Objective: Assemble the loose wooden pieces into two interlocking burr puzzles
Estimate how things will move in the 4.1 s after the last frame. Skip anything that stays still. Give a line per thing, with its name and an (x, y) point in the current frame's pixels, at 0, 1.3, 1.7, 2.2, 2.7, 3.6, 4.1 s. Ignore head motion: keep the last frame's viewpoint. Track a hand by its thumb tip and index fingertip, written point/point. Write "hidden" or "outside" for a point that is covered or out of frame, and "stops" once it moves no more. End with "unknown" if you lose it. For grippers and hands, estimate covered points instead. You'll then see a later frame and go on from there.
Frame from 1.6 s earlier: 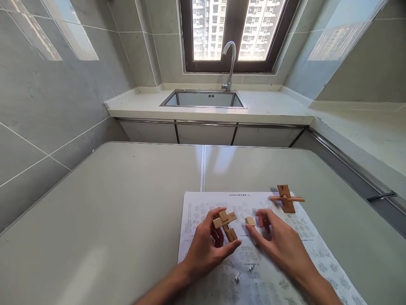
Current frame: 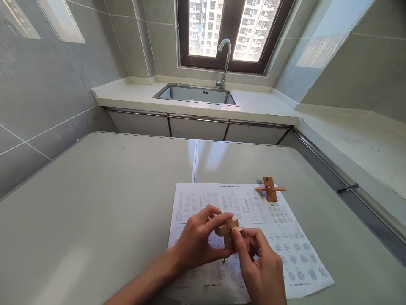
light wooden burr puzzle assembly: (228, 231) (228, 234) (228, 242) (250, 206) (255, 195) (256, 184) (256, 184)
light notched wooden puzzle piece: (239, 232) (234, 231) (234, 242) hidden hidden hidden hidden
left hand: (230, 245)/(234, 219) (239, 262)/(239, 224) (231, 269)/(244, 231) (224, 221)/(220, 198) (219, 215)/(218, 209) (220, 211)/(218, 218) (221, 223)/(220, 229)
right hand: (236, 232)/(238, 245) (236, 233)/(230, 232) (243, 236)/(236, 253) (251, 207)/(254, 216) (256, 193)/(262, 199) (245, 187)/(245, 187) (234, 192)/(236, 196)

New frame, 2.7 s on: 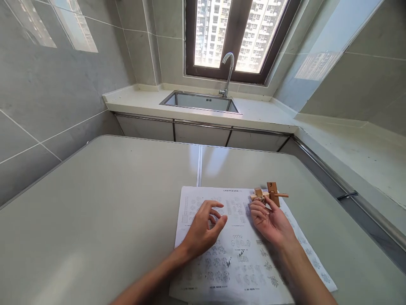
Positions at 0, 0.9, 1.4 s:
light wooden burr puzzle assembly: (259, 198) (261, 188) (261, 188)
left hand: (225, 217)/(225, 211) (227, 212)/(224, 220) (227, 225)/(226, 231)
right hand: (260, 197)/(266, 203) (250, 190)/(250, 191) (240, 195)/(241, 199)

